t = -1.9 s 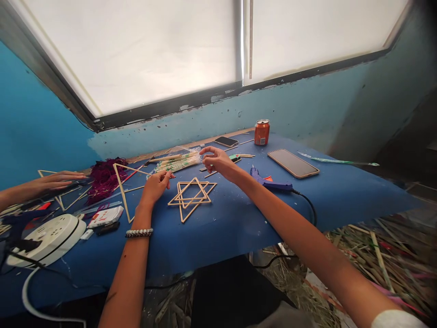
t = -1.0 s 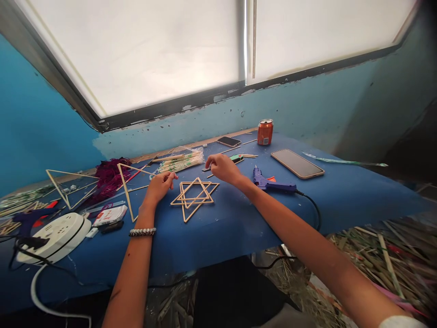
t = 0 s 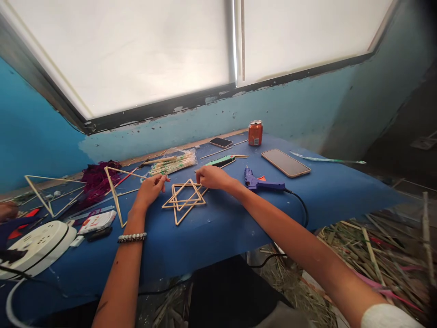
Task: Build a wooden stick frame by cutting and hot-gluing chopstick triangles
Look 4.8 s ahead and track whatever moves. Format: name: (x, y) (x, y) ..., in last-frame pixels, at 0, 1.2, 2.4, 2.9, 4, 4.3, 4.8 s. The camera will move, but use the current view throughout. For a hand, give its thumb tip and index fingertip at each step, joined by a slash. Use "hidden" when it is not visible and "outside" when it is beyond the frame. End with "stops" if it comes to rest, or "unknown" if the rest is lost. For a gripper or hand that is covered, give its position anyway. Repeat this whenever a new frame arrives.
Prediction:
wooden stick star frame: (184, 199) (185, 199) (182, 190) (181, 188) (182, 187) (182, 189) (181, 191)
left hand: (167, 177)/(170, 183) (160, 174)/(163, 177) (166, 177)/(168, 181) (166, 176)/(167, 178) (164, 175)/(166, 179) (162, 181)/(166, 186) (157, 177)/(160, 185)
right hand: (203, 180)/(198, 184) (209, 186)/(206, 187) (204, 169)/(203, 170) (203, 167)/(202, 168) (199, 162)/(197, 164) (237, 156)/(238, 163) (265, 190)/(271, 188)

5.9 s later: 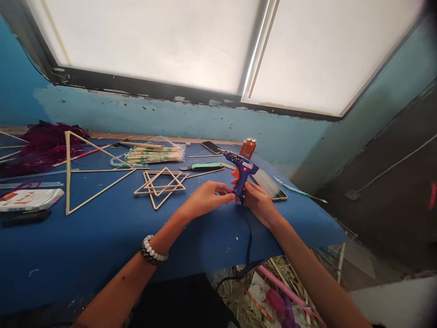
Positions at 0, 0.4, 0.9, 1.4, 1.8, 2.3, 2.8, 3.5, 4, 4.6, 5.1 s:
blue hot glue gun: (242, 171) (242, 172) (237, 175) (237, 177) (233, 181) (234, 181) (233, 186) stops
left hand: (236, 195)/(234, 201) (234, 196)/(233, 201) (225, 200)/(227, 198) (221, 198)/(223, 197) (223, 200)/(224, 197) (220, 197)/(224, 187) (219, 195)/(222, 192) stops
right hand: (243, 181)/(232, 183) (243, 182)/(233, 185) (238, 187)/(227, 185) (238, 190)/(227, 188) (236, 195)/(225, 192) (237, 197)/(223, 193) (237, 200)/(222, 198) stops

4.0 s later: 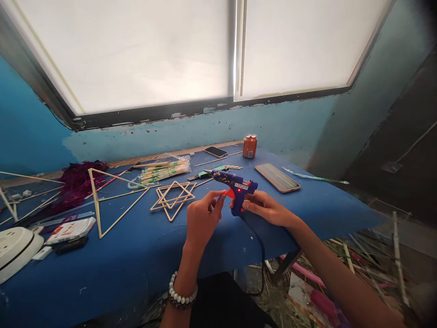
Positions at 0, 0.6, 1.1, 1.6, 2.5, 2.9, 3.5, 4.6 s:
right hand: (242, 203)/(232, 204) (242, 202)/(230, 200) (243, 202)/(230, 201) (243, 202)/(231, 200) (239, 210)/(226, 200) (237, 208)/(227, 199) (238, 211)/(226, 196) (240, 203)/(229, 197)

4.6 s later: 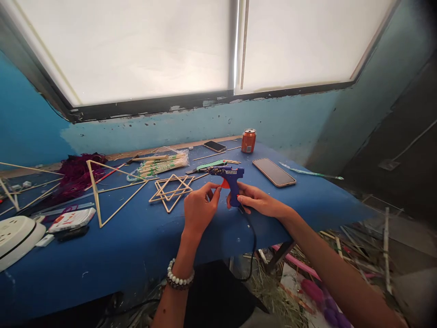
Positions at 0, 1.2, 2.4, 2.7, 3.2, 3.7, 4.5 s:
left hand: (220, 189)/(220, 191) (207, 192)/(208, 202) (220, 211)/(222, 188) (220, 215)/(220, 193) (200, 217)/(216, 213) (148, 163)/(159, 157) (164, 171)/(171, 169)
right hand: (236, 196)/(226, 191) (239, 184)/(235, 182) (243, 197)/(241, 198) (240, 196)/(238, 198) (237, 191)/(233, 191) (214, 145)/(211, 147) (227, 163)/(229, 164)

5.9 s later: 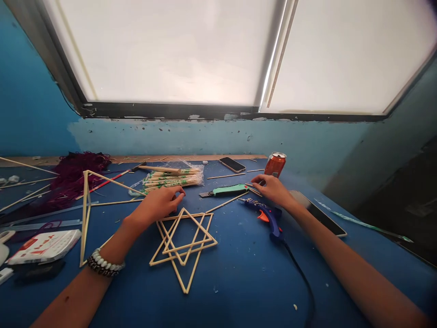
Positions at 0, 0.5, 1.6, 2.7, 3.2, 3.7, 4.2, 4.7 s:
single wooden chopstick: (227, 202) (227, 202) (196, 184) (230, 168) (239, 162) (242, 160) (237, 161) (251, 148)
dark blue plier-style cutter: hidden hidden hidden hidden hidden hidden (212, 143) (274, 163)
left hand: (184, 195)/(184, 198) (186, 193)/(186, 197) (191, 187)/(194, 191) unknown
right hand: (253, 184)/(251, 185) (254, 169)/(252, 168) (200, 183)/(198, 185) (250, 179)/(247, 180) (260, 175)/(256, 176) (260, 175)/(254, 177) (260, 184)/(247, 186) (269, 173)/(246, 180)

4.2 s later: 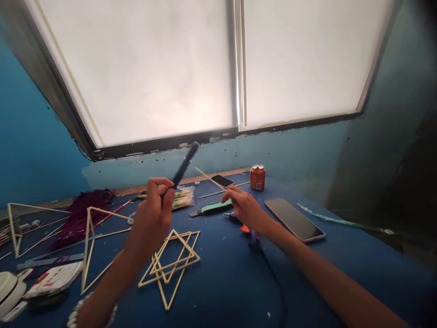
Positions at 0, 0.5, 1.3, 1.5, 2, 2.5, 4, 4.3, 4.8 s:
single wooden chopstick: (212, 180) (214, 170) (202, 197) (199, 199) (196, 174) (191, 176) (219, 183) stops
dark blue plier-style cutter: (182, 171) (231, 180) (222, 191) (220, 195) (243, 172) (224, 192) stops
left hand: (162, 199)/(160, 195) (231, 218)/(236, 217) (191, 198)/(196, 198) (186, 201)/(189, 202) (186, 194)/(190, 201) (194, 195)/(197, 203) (200, 204)/(207, 207) stops
right hand: (231, 199)/(221, 201) (226, 189)/(216, 196) (227, 196)/(212, 207) (227, 197)/(216, 204) (241, 182)/(229, 181) (214, 203)/(206, 202) (227, 204)/(234, 202) (228, 204)/(235, 202) (227, 203)/(237, 204)

